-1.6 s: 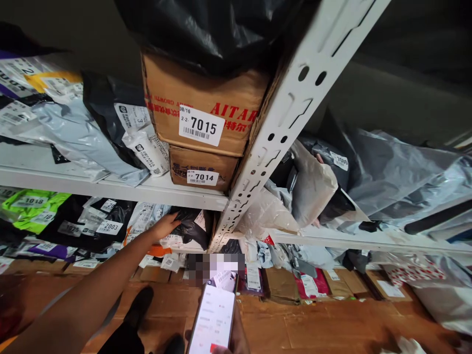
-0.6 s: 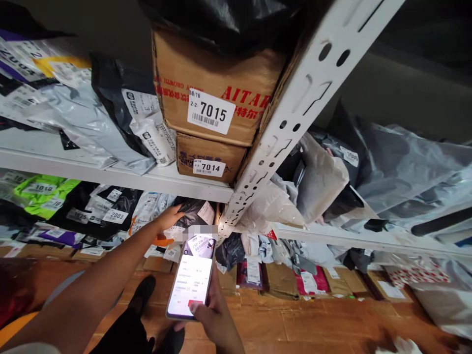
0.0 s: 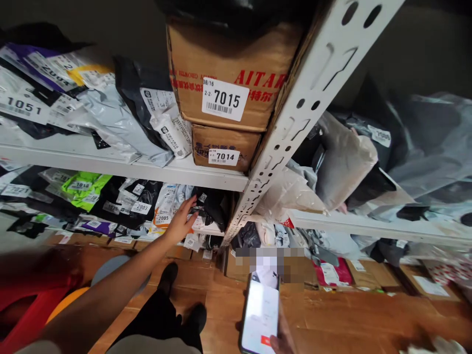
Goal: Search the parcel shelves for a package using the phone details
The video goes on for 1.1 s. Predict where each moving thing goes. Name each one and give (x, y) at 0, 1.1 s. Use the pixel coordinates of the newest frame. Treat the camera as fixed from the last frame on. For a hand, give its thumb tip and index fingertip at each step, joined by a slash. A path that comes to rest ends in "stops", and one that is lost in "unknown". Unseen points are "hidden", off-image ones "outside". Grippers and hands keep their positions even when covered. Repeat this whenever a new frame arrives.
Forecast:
smartphone: (261, 310) outside
left hand: (198, 214)/(198, 199) outside
right hand: (272, 331)/(264, 289) outside

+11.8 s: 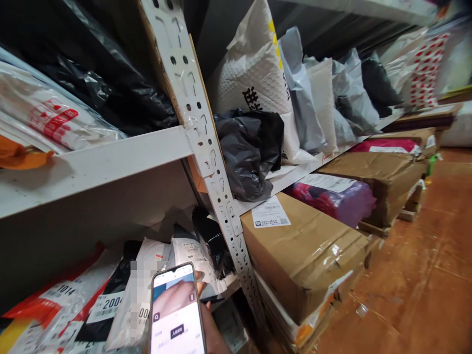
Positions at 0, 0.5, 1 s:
smartphone: (176, 317) (197, 307) (199, 315)
right hand: (196, 341)/(182, 287) (212, 291)/(201, 271) (215, 297)/(202, 277)

